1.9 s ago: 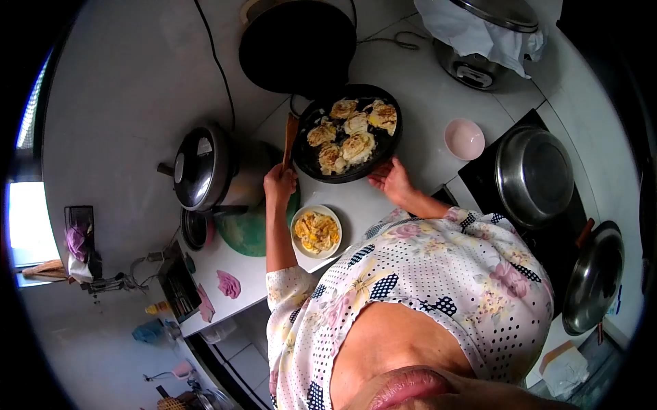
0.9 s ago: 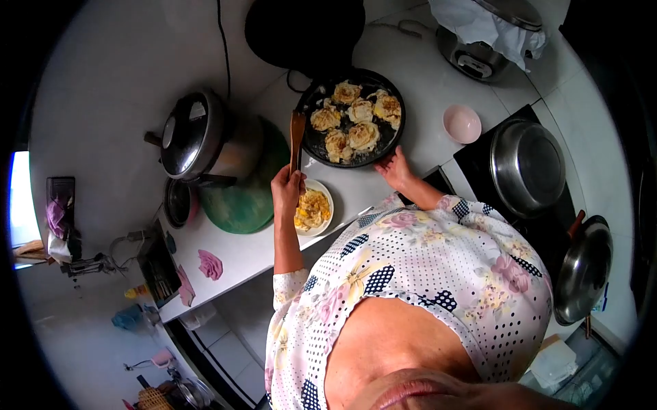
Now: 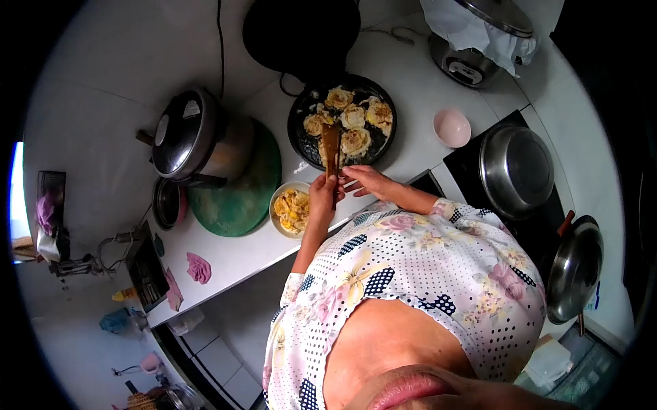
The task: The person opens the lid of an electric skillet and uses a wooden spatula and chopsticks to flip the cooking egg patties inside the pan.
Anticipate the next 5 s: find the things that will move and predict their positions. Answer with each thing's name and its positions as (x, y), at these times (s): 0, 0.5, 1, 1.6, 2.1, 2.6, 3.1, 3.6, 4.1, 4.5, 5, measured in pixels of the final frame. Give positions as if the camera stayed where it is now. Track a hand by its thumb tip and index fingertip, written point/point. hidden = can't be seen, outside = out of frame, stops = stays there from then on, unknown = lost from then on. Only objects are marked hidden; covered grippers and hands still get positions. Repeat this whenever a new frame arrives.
wooden spatula: (331, 152) (343, 135) (288, 125) (297, 113) (298, 120) (278, 130) (297, 119) (314, 111) (317, 125) (346, 164) (332, 135)
pair of brown chopsticks: (337, 172) (354, 173) (364, 140) (361, 139) (362, 141) (364, 152) (369, 145) (375, 142) (388, 129) (384, 135) (391, 131)
fried egg patty: (340, 98) (340, 98) (340, 98) (340, 98) (340, 98) (340, 98) (340, 98) (321, 109) (311, 112) (314, 117) (314, 117)
fried egg patty with yolk: (380, 115) (380, 115) (380, 115) (380, 115) (380, 115) (380, 115) (380, 115) (380, 115) (380, 115) (380, 115) (348, 116)
round fried egg patty: (355, 141) (355, 141) (355, 141) (355, 141) (355, 141) (355, 141) (355, 141) (355, 141) (355, 141) (332, 157) (337, 154)
left hand: (333, 175)/(338, 174) (342, 166)/(346, 162) (287, 140)/(285, 138) (295, 126)/(292, 127) (293, 133)/(292, 133) (279, 145)/(279, 141) (292, 137)/(291, 130) (308, 126)/(309, 116) (304, 148)/(309, 136) (331, 181)/(339, 168) (325, 159)/(330, 143)
right hand: (345, 169)/(346, 178) (352, 156)/(350, 161) (375, 153)/(374, 156) (384, 166)/(376, 160) (383, 166)/(376, 160) (381, 175)/(374, 167) (388, 170)/(380, 162) (391, 166)/(383, 157) (401, 153)/(394, 144) (396, 155)/(390, 146) (404, 155)/(399, 147)

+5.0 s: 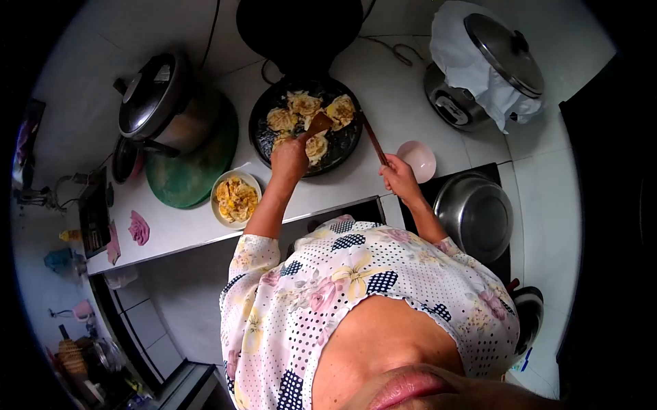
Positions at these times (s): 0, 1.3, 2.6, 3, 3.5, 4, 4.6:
wooden spatula: (315, 127) (286, 144) (260, 149) (275, 169) (281, 145) (269, 153) (284, 167)
pair of brown chopsticks: (375, 141) (357, 131) (358, 142) (348, 154) (343, 148) (348, 147) (337, 146)
left hand: (300, 148)/(310, 134) (276, 167)/(280, 153) (245, 172)/(249, 161) (259, 188)/(264, 178) (260, 171)/(271, 152) (254, 180)/(257, 166) (284, 192)/(282, 181)
right hand: (380, 168)/(377, 159) (369, 150)/(367, 139) (369, 157)/(360, 151) (367, 156)/(349, 156) (358, 154)/(351, 158) (370, 144)/(351, 140) (353, 144)/(339, 143)

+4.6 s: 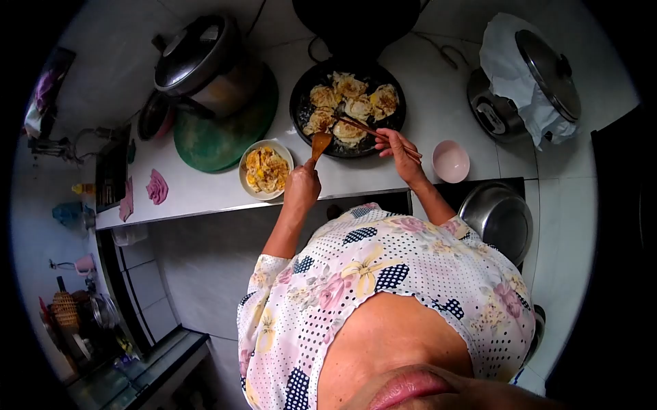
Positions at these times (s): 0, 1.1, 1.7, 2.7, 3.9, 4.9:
wooden spatula: (318, 147) (306, 141) (324, 126) (340, 124) (333, 88) (346, 114)
pair of brown chopsticks: (376, 134) (395, 137) (398, 120) (396, 128) (412, 110) (422, 129)
fried egg patty: (349, 86) (349, 86) (349, 86) (349, 86) (354, 81) (375, 87)
fried egg patty with yolk: (384, 99) (384, 99) (384, 99) (384, 99) (380, 102) (415, 103)
fried egg patty: (324, 96) (324, 96) (324, 96) (324, 96) (321, 97) (350, 98)
fried egg patty: (319, 121) (350, 122) stops
left hand: (314, 171)/(314, 160) (296, 159)/(300, 152) (312, 145)/(315, 137) (326, 145)/(329, 135) (320, 112)/(325, 99) (328, 133)/(333, 124)
right hand: (393, 135)/(378, 131) (406, 142)/(402, 138) (406, 125)/(403, 122) (403, 129)/(399, 124) (416, 115)/(416, 110) (426, 135)/(425, 130)

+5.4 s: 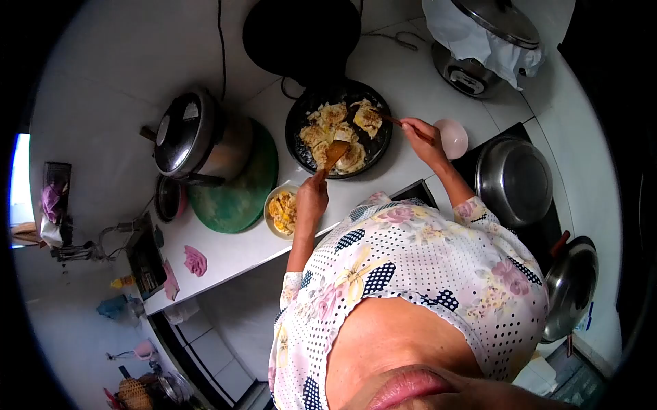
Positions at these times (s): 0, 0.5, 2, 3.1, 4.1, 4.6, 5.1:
wooden spatula: (333, 156) (354, 152) (346, 139) (360, 136) (335, 155) (323, 164) (312, 172)
pair of brown chopsticks: (398, 122) (414, 119) (421, 141) (404, 120) (388, 116) (391, 119) (380, 137)
fried egg patty with yolk: (368, 119) (377, 109) (377, 109) (369, 116) (362, 115) stops
left hand: (323, 182)/(324, 171) (343, 172)/(344, 164) (335, 164)/(336, 152) (355, 155)/(353, 147) (331, 186)/(326, 174) (317, 196)/(313, 184) (306, 203)/(302, 191)
right hand: (405, 126)/(404, 122) (421, 125)/(420, 120) (429, 138)/(424, 136) (404, 124)/(403, 118) (397, 113)/(393, 110) (401, 114)/(397, 113) (390, 129)/(386, 129)

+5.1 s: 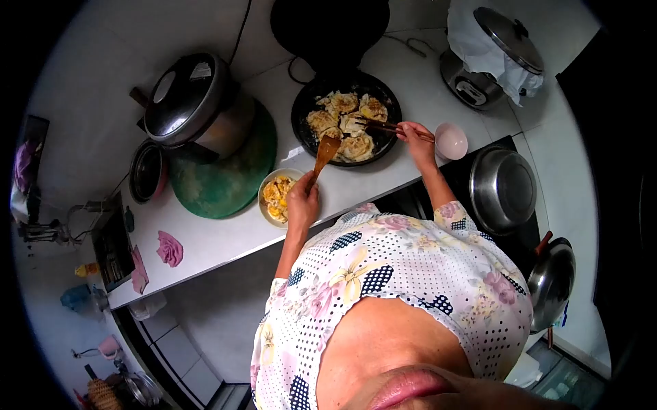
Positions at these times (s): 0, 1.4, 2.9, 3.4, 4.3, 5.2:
wooden spatula: (324, 154) (344, 132) (325, 140) (319, 136) (308, 107) (307, 113)
pair of brown chopsticks: (394, 129) (395, 125) (408, 135) (395, 115) (393, 102) (371, 110)
left hand: (314, 186)/(311, 173) (337, 155)/(338, 141) (318, 166)/(315, 154) (311, 161)/(308, 151) (294, 120)/(294, 112) (292, 123)/(292, 119)
right hand: (406, 124)/(401, 123) (406, 120)/(400, 119) (412, 130)/(408, 128) (403, 110)/(399, 109) (399, 100)/(397, 99) (379, 106)/(378, 106)

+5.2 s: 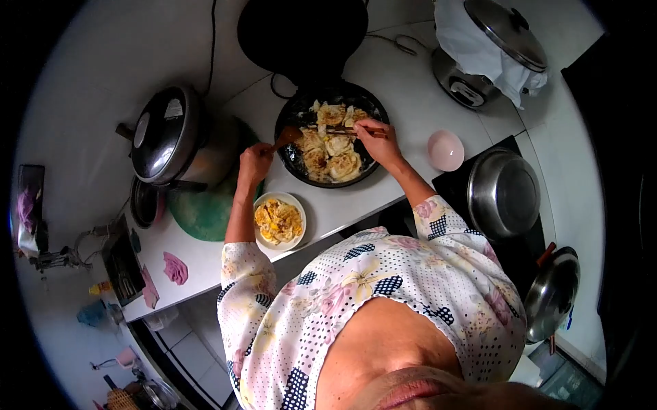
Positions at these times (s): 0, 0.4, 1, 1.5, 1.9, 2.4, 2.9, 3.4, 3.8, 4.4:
wooden spatula: (284, 138) (281, 158) (281, 159) (277, 158) (288, 133) (283, 139) (285, 144) (297, 136) (296, 130) (280, 133)
pair of brown chopsticks: (349, 130) (340, 126) (342, 129) (342, 121) (343, 125) (345, 126) (345, 130) (349, 125) (347, 118) (339, 112)
left hand: (269, 151)/(270, 146) (268, 180)/(267, 173) (271, 182)/(270, 175) (269, 179)/(267, 172) (280, 149)/(280, 143) (276, 157)/(276, 148) (279, 162)/(279, 155) (292, 153)/(291, 147) (289, 151)/(289, 143) (276, 155)/(274, 147)
right hand: (356, 126)/(356, 125) (349, 118)/(344, 120) (348, 121)/(344, 121) (347, 112)/(344, 112) (352, 115)/(347, 115) (356, 113)/(350, 115) (356, 119)/(352, 121) (363, 115)/(358, 118) (362, 109)/(357, 111) (351, 106)/(347, 105)

